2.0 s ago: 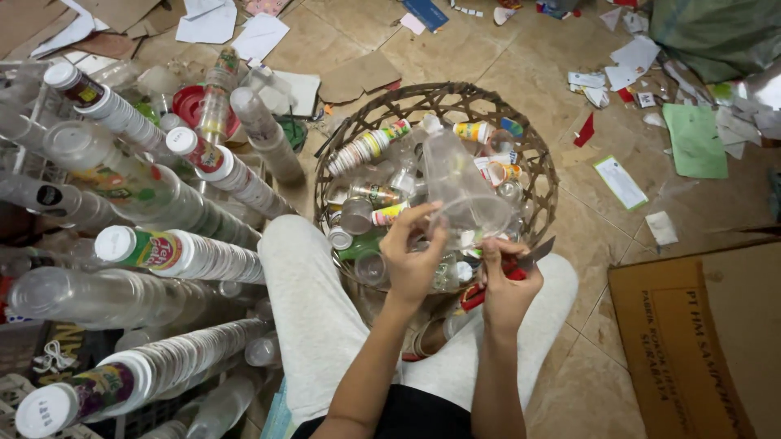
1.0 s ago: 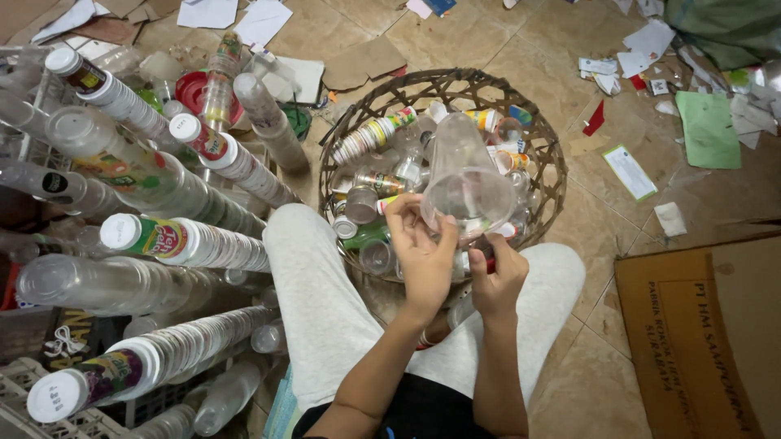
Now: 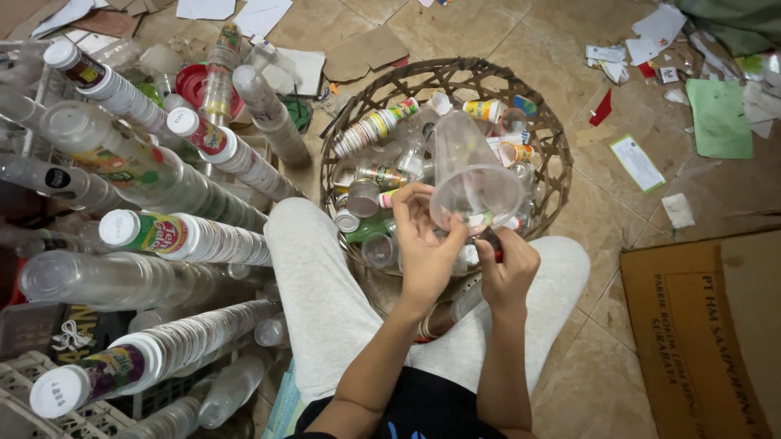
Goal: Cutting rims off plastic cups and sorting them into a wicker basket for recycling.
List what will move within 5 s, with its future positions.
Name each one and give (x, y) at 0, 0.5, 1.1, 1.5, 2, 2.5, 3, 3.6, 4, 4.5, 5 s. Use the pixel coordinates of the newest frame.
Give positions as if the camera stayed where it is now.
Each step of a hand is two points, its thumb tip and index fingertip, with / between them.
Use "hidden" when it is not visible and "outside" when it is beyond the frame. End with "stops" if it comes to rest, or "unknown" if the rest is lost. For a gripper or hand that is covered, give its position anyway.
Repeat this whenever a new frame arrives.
clear plastic cup: (471, 177) (461, 174) (457, 167) (411, 167) (399, 170) (414, 161) (418, 173) (445, 177) (444, 172) stops
red utility knife: (495, 248) (502, 247) (496, 250) (493, 261) (491, 270) (464, 242) (483, 262) (478, 252) (478, 243) stops
left hand: (460, 219)/(429, 190) (455, 213)/(426, 184) (448, 212)/(435, 174) (399, 209)/(390, 164) (388, 206)/(375, 156) (401, 209)/(374, 167) (407, 204)/(368, 180) (426, 218)/(414, 184) (443, 220)/(438, 181) (439, 215)/(437, 173) (441, 216)/(443, 174)
right hand: (476, 238)/(486, 247) (473, 232)/(510, 218) (475, 233)/(485, 221) (531, 229)/(545, 217) (440, 252)/(444, 239) (436, 236)/(456, 226) (485, 215)/(482, 196) (462, 254)/(468, 247) (471, 243)/(474, 239) (467, 235)/(469, 234) (469, 223)/(472, 225)

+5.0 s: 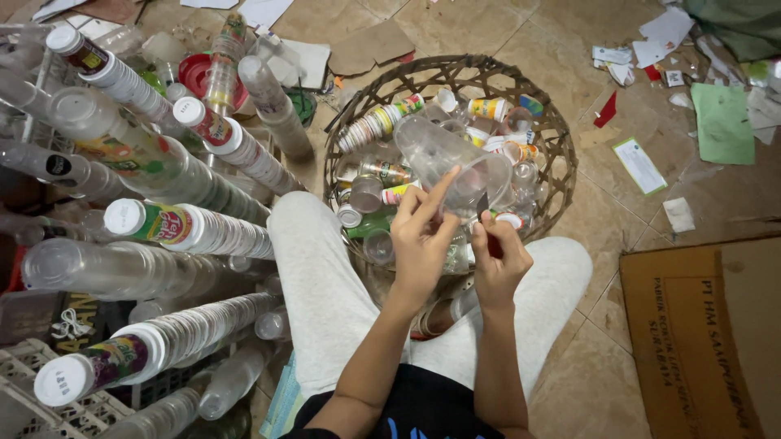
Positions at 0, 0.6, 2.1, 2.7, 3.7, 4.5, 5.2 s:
clear plastic cup: (454, 168) (461, 175) (457, 144) (492, 194) (492, 198) (419, 198) (404, 200)
red utility knife: (491, 238) (500, 239) (520, 261) (540, 256) (517, 258) (484, 247) (458, 252)
left hand: (452, 213)/(456, 171) (452, 214)/(450, 176) (449, 199)/(444, 166) (462, 208)/(473, 201) (429, 177)/(447, 176) (369, 168)/(431, 166) (364, 193)/(407, 157)
right hand: (478, 222)/(481, 224) (492, 222)/(500, 217) (505, 227)/(533, 206) (514, 220)/(528, 226) (523, 217)/(529, 227) (476, 252)/(493, 223) (445, 268)/(441, 255)

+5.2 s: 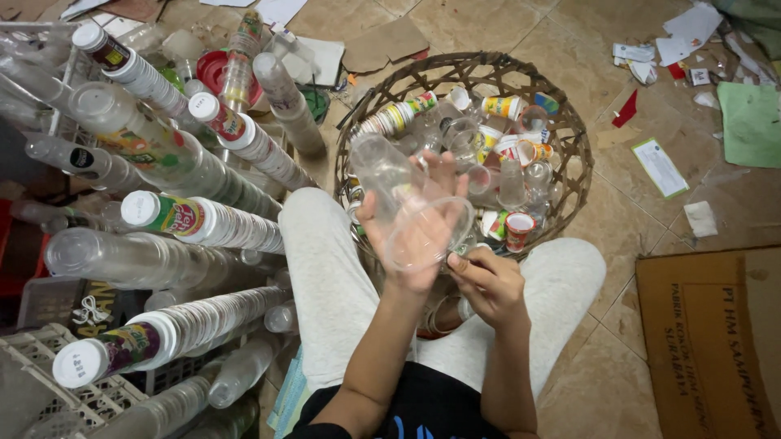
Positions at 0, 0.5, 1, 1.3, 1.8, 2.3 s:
clear plastic cup: (410, 202) (412, 207) (413, 206) (419, 205) (428, 208) (414, 211)
red utility knife: (464, 255) (465, 252) (469, 246) (472, 245) (482, 250) (487, 261)
left hand: (370, 195)/(414, 159) (375, 197)/(410, 166) (382, 198)/(409, 168) (385, 194)/(418, 166) (392, 194)/(426, 166) (379, 205)/(404, 170)
right hand: (450, 270)/(446, 257) (453, 263)/(449, 247) (455, 254)/(451, 240) (459, 252)/(455, 238) (469, 251)/(470, 240) (462, 257)/(474, 241)

